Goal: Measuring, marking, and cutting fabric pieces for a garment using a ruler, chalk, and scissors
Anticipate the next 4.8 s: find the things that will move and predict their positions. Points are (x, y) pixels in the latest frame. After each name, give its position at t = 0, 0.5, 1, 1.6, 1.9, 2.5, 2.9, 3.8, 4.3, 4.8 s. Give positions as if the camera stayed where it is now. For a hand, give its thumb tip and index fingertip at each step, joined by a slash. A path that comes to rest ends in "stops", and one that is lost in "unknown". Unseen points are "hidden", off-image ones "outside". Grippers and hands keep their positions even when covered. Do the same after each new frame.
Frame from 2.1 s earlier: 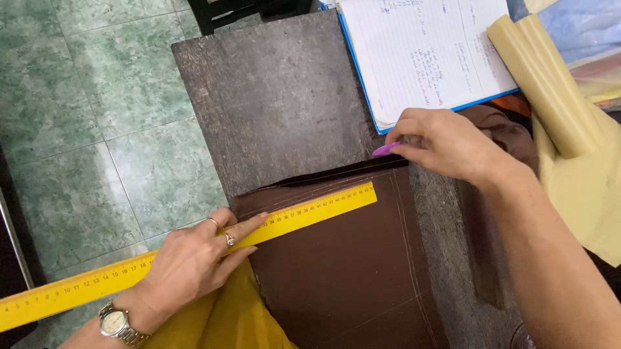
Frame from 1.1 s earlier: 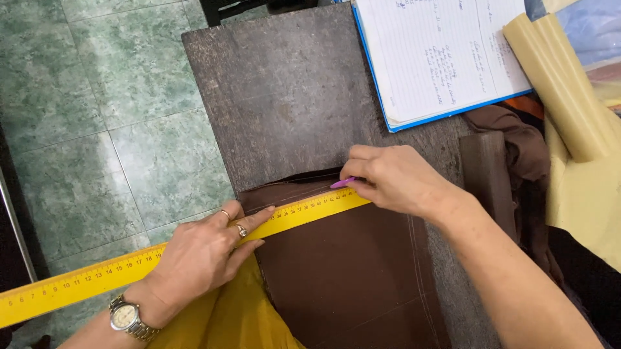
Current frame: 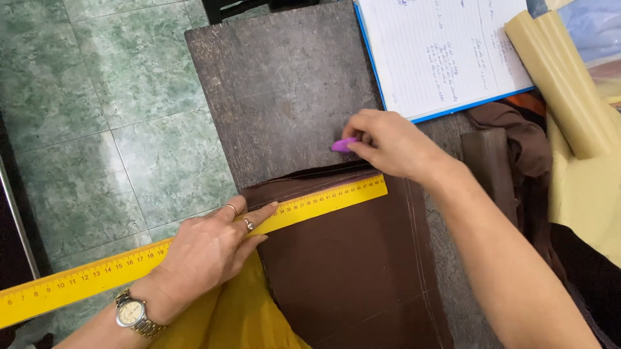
long yellow ruler: (180, 253) (179, 254) (179, 252) (161, 262) (158, 260) (163, 258) (168, 254) (178, 249) stops
purple tailor's chalk: (343, 145) (316, 173) (389, 152) (349, 158) (337, 196) (340, 214) (340, 214) (325, 204) (260, 202) (255, 205)
left hand: (261, 238)/(272, 203) (261, 238)/(272, 202) (259, 239)/(272, 203) (230, 251)/(243, 216) (230, 250)/(242, 216) (230, 249)/(242, 217) (231, 249)/(242, 216) (308, 255)/(315, 220) (306, 253)/(312, 230) (306, 253)/(311, 229)
right hand: (344, 149)/(347, 148) (321, 178)/(318, 181) (393, 149)/(396, 153) (357, 161)/(350, 156) (342, 198)/(332, 197) (345, 218)/(333, 209) (345, 218)/(333, 210) (329, 206)/(324, 204) (263, 204)/(262, 202) (263, 206)/(267, 206)

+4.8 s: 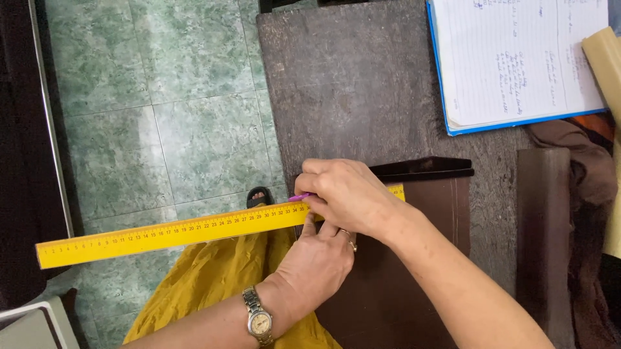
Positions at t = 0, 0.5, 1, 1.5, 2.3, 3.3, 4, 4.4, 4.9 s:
long yellow ruler: (223, 226) (217, 228) (223, 227) (227, 227) (213, 235) outside outside stops
purple tailor's chalk: (300, 197) (416, 178) (310, 173) (300, 188) (364, 207) outside outside outside outside
left hand: (340, 251)/(347, 228) (345, 255)/(350, 233) (343, 253)/(350, 233) (343, 253)/(350, 227) (314, 240)/(334, 209) (404, 348)/(454, 322) (376, 269)/(391, 228) (371, 280)/(387, 248) unknown
right hand: (307, 199)/(312, 199) (416, 179)/(412, 179) (310, 177)/(314, 176) (313, 188)/(311, 192) (376, 209)/(379, 207) outside outside outside outside

